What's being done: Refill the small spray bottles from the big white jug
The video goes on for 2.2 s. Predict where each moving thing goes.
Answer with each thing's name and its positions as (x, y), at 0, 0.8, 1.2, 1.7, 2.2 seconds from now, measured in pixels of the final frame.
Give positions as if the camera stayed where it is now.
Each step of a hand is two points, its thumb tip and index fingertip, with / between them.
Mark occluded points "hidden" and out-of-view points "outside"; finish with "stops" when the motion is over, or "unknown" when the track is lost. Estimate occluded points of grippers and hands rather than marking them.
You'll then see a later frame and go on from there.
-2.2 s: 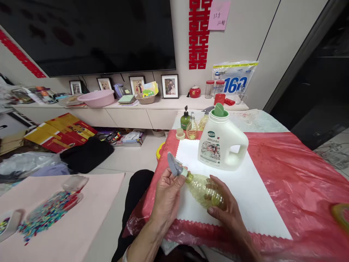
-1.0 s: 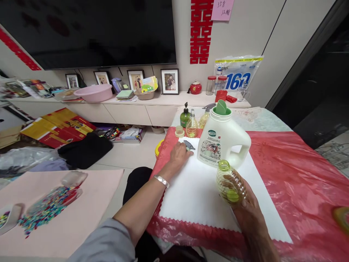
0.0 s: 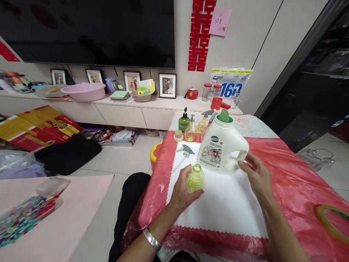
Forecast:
big white jug with green spout: (222, 146) (251, 172) (275, 193) (269, 191) (269, 189)

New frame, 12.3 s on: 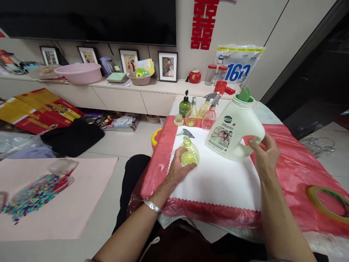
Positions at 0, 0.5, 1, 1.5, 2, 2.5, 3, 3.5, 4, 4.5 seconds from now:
big white jug with green spout: (234, 129) (246, 129) stops
ribbed yellow spray bottle body: (189, 154) (194, 155) (195, 157) (195, 157) (195, 157) (195, 157) (197, 158) (204, 159) (205, 160) (206, 161)
grey and green trigger spray head: (187, 133) (187, 133) (187, 133) (183, 134) (217, 143) (246, 157) (266, 150) (246, 153) (222, 154) (221, 156)
left hand: (196, 163)/(185, 147) (197, 166)/(186, 148) (176, 154)/(179, 149) (170, 144)/(171, 149) (187, 159)/(188, 165) (203, 170)/(205, 172) (199, 152)/(199, 142) (209, 160)/(210, 151) (213, 161)/(213, 151) (217, 162)/(212, 148)
right hand: (250, 140)/(258, 133) (266, 152)/(276, 145) (274, 155)/(282, 148) (269, 155)/(276, 148) (254, 168)/(255, 143) (263, 164)/(260, 155) (282, 162)/(284, 155) (262, 163)/(260, 157) (234, 161)/(232, 159) (234, 164)/(232, 161)

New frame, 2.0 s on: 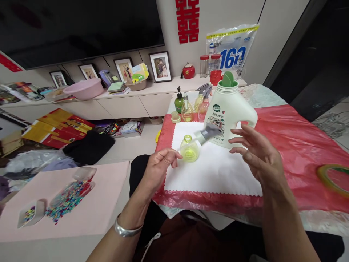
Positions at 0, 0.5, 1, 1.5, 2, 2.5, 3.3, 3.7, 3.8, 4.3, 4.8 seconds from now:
ribbed yellow spray bottle body: (189, 149) (189, 149) (192, 150) (197, 150) (198, 151) (199, 152) (202, 154) (203, 160) (203, 161) (204, 163) (201, 163)
grey and green trigger spray head: (209, 133) (238, 143) (259, 133) (240, 139) (217, 143) (216, 145) (212, 150) (208, 149) (208, 149) (207, 150) (205, 149)
left hand: (176, 151)/(179, 157) (192, 160)/(196, 161) (193, 144)/(192, 135) (203, 150)/(204, 142) (207, 151)/(206, 142) (211, 152)/(205, 138) (208, 151)/(207, 142) (203, 151)/(205, 142) (203, 151)/(205, 143) (204, 152)/(206, 145) (200, 153)/(201, 146)
right hand: (241, 152)/(243, 127) (250, 147)/(247, 138) (268, 142)/(270, 134) (250, 146)/(249, 140) (224, 147)/(223, 146) (223, 150)/(222, 148) (217, 147)/(211, 146) (208, 156)/(201, 150) (208, 156)/(201, 149) (209, 153)/(201, 143) (205, 153)/(203, 146)

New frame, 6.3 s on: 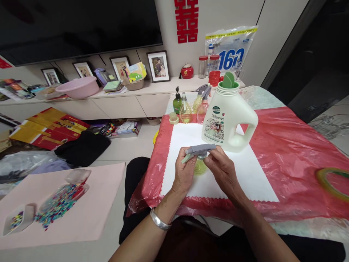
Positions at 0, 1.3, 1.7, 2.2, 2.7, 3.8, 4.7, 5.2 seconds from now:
right hand: (204, 157)/(204, 161) (201, 160)/(204, 155) (204, 157)/(204, 161) (202, 158)/(204, 163) (202, 161)/(203, 160) (198, 164)/(202, 157) (202, 160)/(200, 153) (204, 158)/(204, 151)

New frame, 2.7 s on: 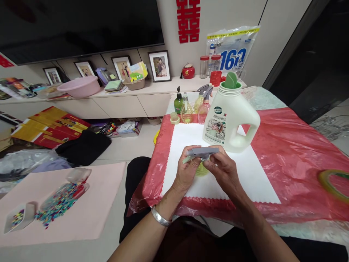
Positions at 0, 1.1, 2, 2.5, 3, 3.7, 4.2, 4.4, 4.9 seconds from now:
ribbed yellow spray bottle body: (201, 168) (201, 169) (201, 167) (202, 164) (203, 163) (231, 165) (254, 121) (260, 109) (259, 110)
grey and green trigger spray head: (202, 152) (204, 155) (203, 150) (207, 147) (218, 139) (285, 158) (279, 102) (278, 91) (273, 92)
left hand: (200, 156)/(199, 149) (197, 153)/(199, 151) (197, 152)/(198, 149) (197, 151)/(199, 149) (197, 167)/(203, 149) (228, 194)/(214, 149) (192, 147)/(190, 140) stops
right hand: (203, 161)/(204, 160) (199, 164)/(203, 157) (203, 160)/(202, 153) (206, 159)/(206, 151) (217, 153)/(216, 148) (252, 163)/(255, 151) unknown

